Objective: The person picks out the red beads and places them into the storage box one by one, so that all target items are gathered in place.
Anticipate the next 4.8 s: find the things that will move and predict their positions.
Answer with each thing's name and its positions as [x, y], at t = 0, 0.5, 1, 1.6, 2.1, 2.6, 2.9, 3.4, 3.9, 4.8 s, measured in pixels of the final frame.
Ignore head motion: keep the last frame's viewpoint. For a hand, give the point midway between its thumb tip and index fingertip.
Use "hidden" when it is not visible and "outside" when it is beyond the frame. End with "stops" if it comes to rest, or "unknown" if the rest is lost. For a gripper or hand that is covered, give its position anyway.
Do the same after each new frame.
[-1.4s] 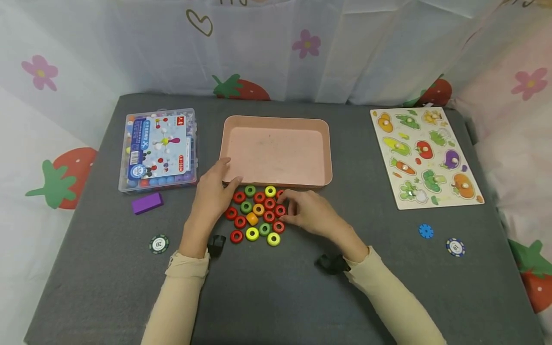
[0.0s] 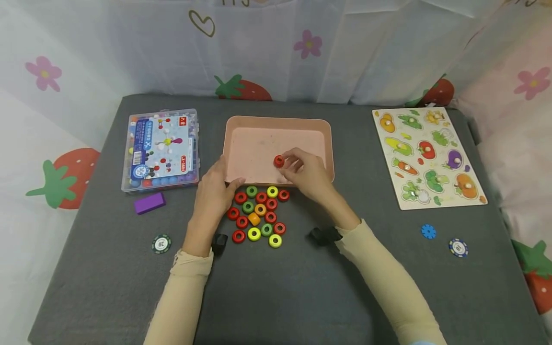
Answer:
red ring bead: [284, 196] [284, 196] [284, 202] [294, 165] [289, 158] stops
red ring bead: [241, 197] [241, 197] [241, 197] [241, 197] [241, 197] [241, 197] [241, 197] [238, 202] [237, 204] [280, 160]
right hand: [277, 167] [275, 197] [276, 201] [286, 166] [287, 164] [247, 194] [237, 199] [235, 199] [233, 202] [276, 160]

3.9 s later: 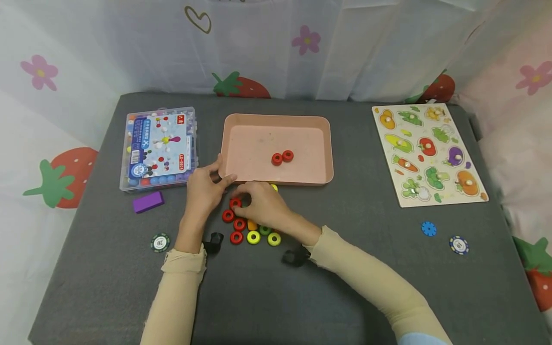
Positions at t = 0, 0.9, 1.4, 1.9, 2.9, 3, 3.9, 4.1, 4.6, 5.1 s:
red ring bead: [235, 203] [279, 158] [280, 147] [275, 150] stops
red ring bead: [260, 196] [260, 196] [260, 196] [260, 196] [255, 191] [255, 181] [269, 163] stops
right hand: [232, 201] [275, 158] [274, 147] [264, 159] [251, 190] [252, 182] [263, 165] [253, 175] [228, 212] [231, 206]

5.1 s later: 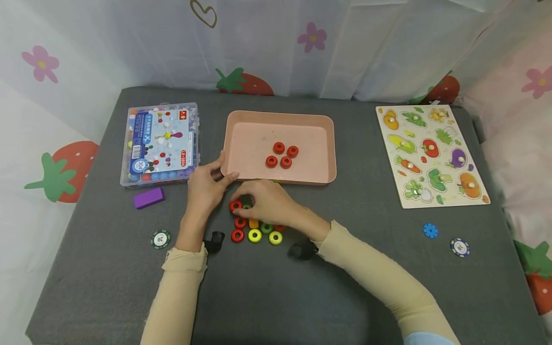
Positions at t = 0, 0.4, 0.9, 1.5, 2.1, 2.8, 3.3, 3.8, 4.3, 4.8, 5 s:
red ring bead: [235, 206] [274, 149] [292, 141] stops
red ring bead: [273, 202] [273, 202] [273, 202] [273, 202] [273, 202] [298, 152] [294, 156] [295, 159] [296, 164] stops
red ring bead: [271, 215] [271, 215] [271, 215] [271, 215] [271, 215] [271, 215] [271, 215] [271, 215] [270, 216] [272, 199] [283, 172]
right hand: [233, 204] [266, 152] [285, 142] [281, 144] [266, 203] [289, 157] [289, 159] [277, 175] [266, 214] [269, 198] [277, 174]

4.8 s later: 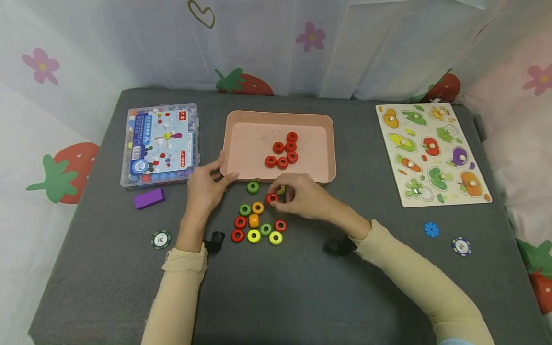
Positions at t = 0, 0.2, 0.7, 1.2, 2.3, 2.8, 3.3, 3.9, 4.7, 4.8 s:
red ring bead: [272, 198] [282, 171] [301, 150] [302, 148] [291, 151] stops
red ring bead: [237, 236] [237, 236] [237, 236] [237, 236] [237, 236] [237, 236] [238, 231] [268, 168] [282, 161] [282, 161]
right hand: [268, 198] [277, 174] [293, 151] [295, 151] [249, 199] [233, 232] [236, 231] [261, 171] [275, 162] [273, 162]

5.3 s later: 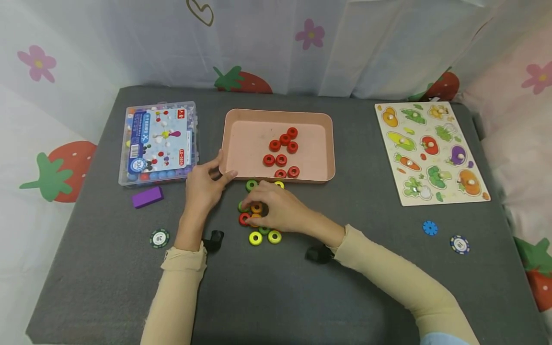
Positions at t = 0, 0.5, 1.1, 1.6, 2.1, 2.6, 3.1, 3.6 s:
red ring bead: [244, 218] [244, 221] [272, 165] [297, 152] [293, 158] [293, 158] [293, 158] hidden
red ring bead: [280, 224] [280, 224] [280, 224] [280, 224] [280, 224] [280, 224] [279, 219] [293, 165]
right hand: [244, 212] [242, 220] [267, 167] [291, 155] [290, 160] [276, 211] [275, 218] [286, 170]

